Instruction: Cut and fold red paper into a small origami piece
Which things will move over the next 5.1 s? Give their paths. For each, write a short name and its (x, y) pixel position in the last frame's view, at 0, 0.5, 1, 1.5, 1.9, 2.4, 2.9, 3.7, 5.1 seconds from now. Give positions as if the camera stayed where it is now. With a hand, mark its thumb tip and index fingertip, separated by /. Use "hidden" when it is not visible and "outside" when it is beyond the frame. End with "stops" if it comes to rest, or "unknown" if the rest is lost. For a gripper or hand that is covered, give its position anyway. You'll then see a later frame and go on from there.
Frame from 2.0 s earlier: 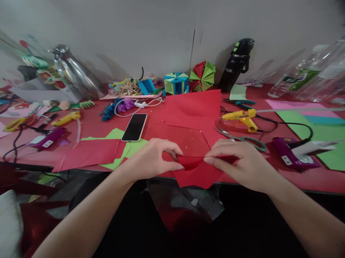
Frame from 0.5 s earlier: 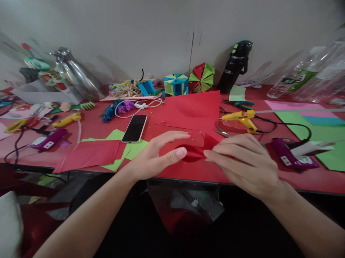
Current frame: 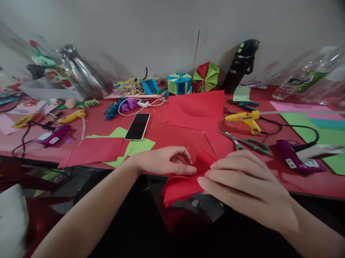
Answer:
folded red origami paper: (188, 181) (197, 142) (197, 136) (194, 140) (195, 140) (203, 177) (201, 184) (202, 183) (197, 176)
left hand: (194, 173)/(194, 167) (191, 149)/(193, 137) (196, 146)/(193, 136) (201, 152)/(194, 138) (201, 154)/(196, 142) (199, 154)/(205, 153) (194, 169)/(198, 165) (197, 170)/(199, 164) (194, 161)/(192, 157)
right hand: (214, 188)/(201, 189) (223, 151)/(231, 126) (213, 146)/(212, 149) (215, 145)/(212, 145) (212, 144)/(212, 146) (209, 164)/(207, 168) (204, 168)/(204, 171) (204, 167)/(202, 172) (209, 168)/(209, 164)

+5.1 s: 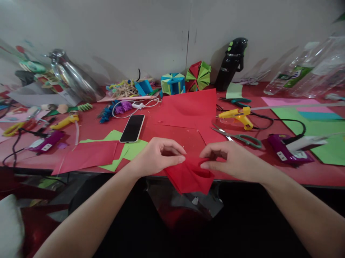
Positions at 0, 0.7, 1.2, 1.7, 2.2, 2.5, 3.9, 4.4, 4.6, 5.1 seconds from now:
folded red origami paper: (190, 174) (189, 168) (185, 150) (186, 146) (189, 143) (190, 143) (191, 145) (189, 146) stops
left hand: (186, 160)/(186, 156) (183, 152)/(181, 149) (171, 135)/(169, 131) (173, 134)/(170, 130) (177, 135)/(174, 131) (178, 137)/(175, 134) (180, 141)/(178, 138) (177, 140)/(177, 136) (179, 140)/(178, 137) (176, 143)/(177, 137)
right hand: (202, 166)/(202, 162) (202, 160)/(200, 154) (203, 148)/(210, 157) unknown

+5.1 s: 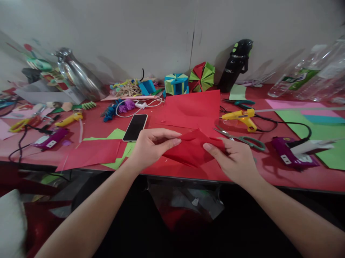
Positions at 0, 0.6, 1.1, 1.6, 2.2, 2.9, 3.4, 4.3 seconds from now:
folded red origami paper: (193, 148) (194, 148) (196, 155) (193, 152) (193, 150) (191, 150) (194, 158) (199, 166)
left hand: (180, 143)/(181, 137) (183, 144)/(183, 136) (171, 144)/(184, 143) (171, 142)/(182, 144) (179, 145)/(177, 148) (180, 146)/(164, 153) (186, 157)/(170, 159) (197, 163)/(186, 165)
right hand: (205, 145)/(202, 146) (205, 144)/(204, 151) (218, 155)/(199, 150) (214, 156)/(198, 151) (203, 149)/(204, 153) (216, 136)/(212, 139) (205, 142)/(207, 152) (207, 140)/(206, 146)

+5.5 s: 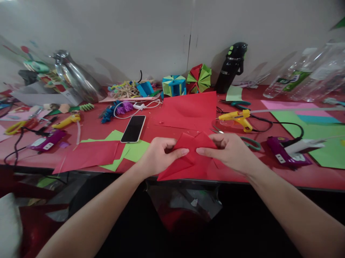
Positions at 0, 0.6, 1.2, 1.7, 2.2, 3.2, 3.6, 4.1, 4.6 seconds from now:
folded red origami paper: (190, 156) (187, 152) (187, 149) (182, 173) (183, 175) (190, 160) (190, 160) (192, 167) (192, 168)
left hand: (190, 150)/(166, 155) (183, 148)/(157, 149) (180, 147)/(157, 149) (189, 152)/(188, 153) (187, 151)/(184, 154) (186, 153)/(185, 143) (187, 155)/(186, 152) (189, 157)/(191, 157) (188, 159)/(192, 158)
right hand: (198, 152)/(199, 150) (206, 148)/(204, 145) (205, 143)/(207, 148) (196, 152)/(196, 157) (197, 150)/(199, 156) (198, 155)/(197, 137) (194, 154)/(196, 148) (192, 154)/(193, 155) (192, 156)/(193, 155)

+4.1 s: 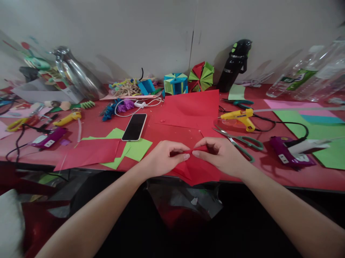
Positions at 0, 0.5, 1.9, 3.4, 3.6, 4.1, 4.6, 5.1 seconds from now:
folded red origami paper: (194, 166) (194, 167) (191, 155) (187, 145) (193, 139) (197, 138) (192, 135) (191, 142)
left hand: (191, 156)/(193, 156) (190, 157)/(194, 156) (183, 146)/(183, 145) (177, 139)/(178, 138) (178, 144)/(184, 136) (182, 137)/(187, 139) (185, 140)/(181, 144) (191, 149)/(193, 151)
right hand: (194, 152)/(195, 154) (194, 154)/(195, 154) (200, 149)/(202, 152) (200, 147)/(197, 144) (214, 142)/(199, 137) (220, 140)/(204, 133) (206, 137)/(208, 117) (196, 148)/(193, 147)

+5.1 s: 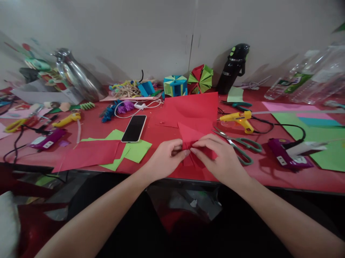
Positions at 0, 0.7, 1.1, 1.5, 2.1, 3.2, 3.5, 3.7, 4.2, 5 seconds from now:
folded red origami paper: (191, 143) (192, 149) (193, 149) (192, 136) (188, 131) (191, 135) (191, 135) (191, 133) (190, 127) (190, 123)
left hand: (191, 151)/(193, 153) (195, 156)/(188, 160) (195, 159)/(190, 160) (187, 143)/(189, 139) (184, 138)/(182, 136) (185, 139)/(186, 134) (182, 134)/(185, 133) (183, 134)/(186, 132) (184, 132)/(188, 133) (182, 132)/(186, 131)
right hand: (196, 149)/(193, 149) (195, 151)/(194, 153) (193, 149)/(196, 152) (200, 141)/(206, 129) (198, 141)/(200, 144) (200, 139)/(201, 146) (200, 139)/(202, 148) (201, 138)/(202, 146) (195, 143)/(193, 142) (192, 145)/(187, 146)

